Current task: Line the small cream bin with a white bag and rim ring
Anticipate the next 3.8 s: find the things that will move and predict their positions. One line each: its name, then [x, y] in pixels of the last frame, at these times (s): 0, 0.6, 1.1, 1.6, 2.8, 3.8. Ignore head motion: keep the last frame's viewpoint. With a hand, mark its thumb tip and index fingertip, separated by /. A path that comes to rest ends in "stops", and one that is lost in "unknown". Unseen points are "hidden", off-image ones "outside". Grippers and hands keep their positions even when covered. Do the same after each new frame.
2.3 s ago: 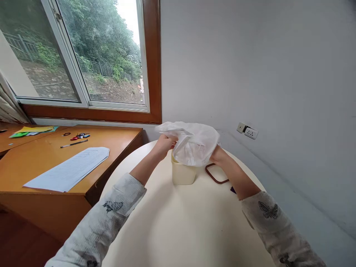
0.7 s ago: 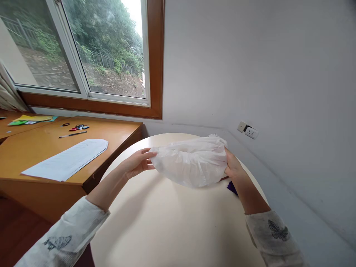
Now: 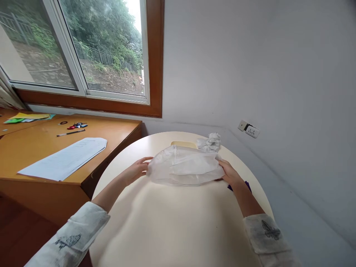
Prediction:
translucent white plastic bag: [185, 166] [185, 155] [184, 163] [183, 163] [183, 169] [181, 179]
small cream bin: [184, 156] [184, 156] [184, 156] [184, 156] [184, 156] [188, 174]
left hand: [152, 166]/[155, 158] [167, 135]/[166, 137] [168, 148]/[168, 151] [161, 155]/[158, 147] [175, 164]/[174, 149] [178, 187]/[182, 190]
right hand: [216, 158]/[212, 158] [211, 146]/[208, 145] [204, 155]/[205, 157] [208, 158]/[208, 150] [199, 164]/[202, 151] [186, 176]/[185, 175]

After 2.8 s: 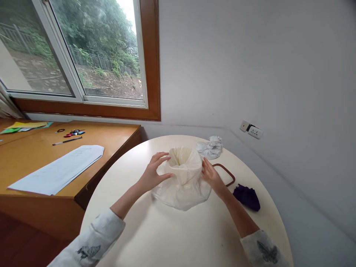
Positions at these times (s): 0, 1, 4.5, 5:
translucent white plastic bag: [182, 180] [181, 195] [183, 200] [182, 197]
small cream bin: [184, 174] [187, 188] stops
left hand: [174, 175]/[172, 157] [177, 202]/[181, 205] [174, 205]/[178, 210] [173, 204]/[180, 206]
right hand: [200, 173]/[203, 158] [186, 186]/[185, 186] unknown

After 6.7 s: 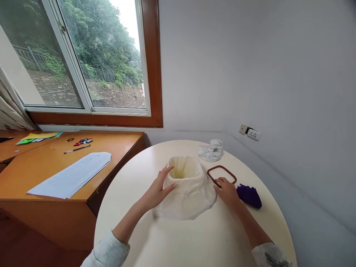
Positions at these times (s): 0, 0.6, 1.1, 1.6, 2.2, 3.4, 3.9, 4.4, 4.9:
brown rim ring: [221, 177] [221, 177] [221, 177] [222, 176] [212, 156] [187, 163] [185, 166] stops
left hand: [174, 183]/[173, 167] [164, 162]/[162, 154] [163, 163]/[164, 156] [156, 164]/[159, 163] [155, 158]/[158, 159] [172, 161]/[174, 154] [171, 163]/[174, 158] [170, 163]/[172, 160] [170, 163]/[171, 161]
right hand: [216, 185]/[214, 181] [210, 161]/[206, 153] [211, 161]/[206, 155] [217, 182]/[217, 181] [221, 172]/[216, 169] [207, 161]/[204, 150] [201, 163]/[199, 154] stops

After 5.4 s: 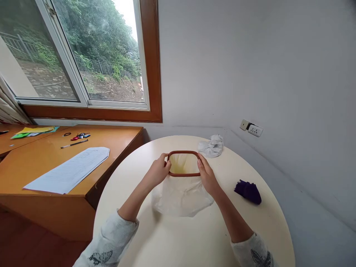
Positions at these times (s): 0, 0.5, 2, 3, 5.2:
translucent white plastic bag: [183, 188] [183, 188] [183, 188] [183, 188] [211, 178]
small cream bin: [184, 177] [184, 177] [184, 177] [184, 177] [213, 170]
brown rim ring: [184, 163] [184, 164] [184, 164] [185, 165] [213, 154]
left hand: [170, 161]/[172, 157] [170, 162]/[172, 159] [170, 161]/[172, 160] [169, 162]/[171, 162] [150, 169]/[150, 168]
right hand: [199, 161]/[198, 152] [199, 164]/[199, 153] [201, 164]/[198, 153] [202, 166]/[198, 155] [221, 164]/[218, 161]

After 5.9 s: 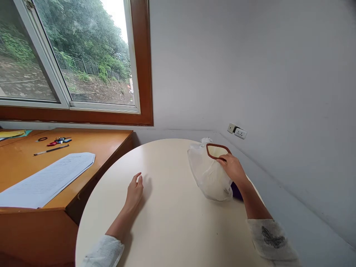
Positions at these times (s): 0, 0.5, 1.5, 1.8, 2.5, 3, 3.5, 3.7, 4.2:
translucent white plastic bag: [212, 174] [214, 171] [215, 170] [213, 171] [217, 173] [217, 173] [217, 173] [216, 174] [220, 173]
small cream bin: [216, 168] [219, 166] [221, 166] [220, 166] [222, 168] stops
brown rim ring: [219, 152] [222, 150] [225, 150] [223, 150] [225, 151] stops
left hand: [143, 176]/[142, 173] [143, 176]/[143, 173] [143, 177]/[143, 174] [143, 176]/[143, 173] [144, 177]/[144, 173] [145, 177]/[145, 174] [145, 177]/[145, 174] [145, 177]/[144, 174] [151, 181]/[153, 180]
right hand: [219, 159]/[218, 159] [218, 156]/[219, 156] [219, 153]/[220, 154] [219, 154]/[221, 156] [242, 164]/[241, 160] [242, 193]/[238, 190] [231, 170]/[227, 161] [225, 161]/[224, 154] [220, 167]/[216, 162]

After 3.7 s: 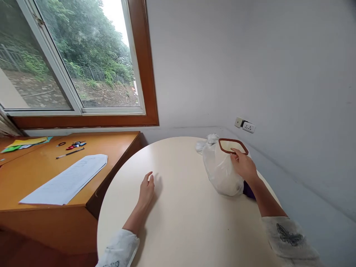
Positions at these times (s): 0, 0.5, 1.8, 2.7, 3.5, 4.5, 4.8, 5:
left hand: [153, 175]/[153, 172] [160, 179]/[161, 178] unknown
right hand: [232, 156]/[231, 149] [227, 163]/[223, 157] unknown

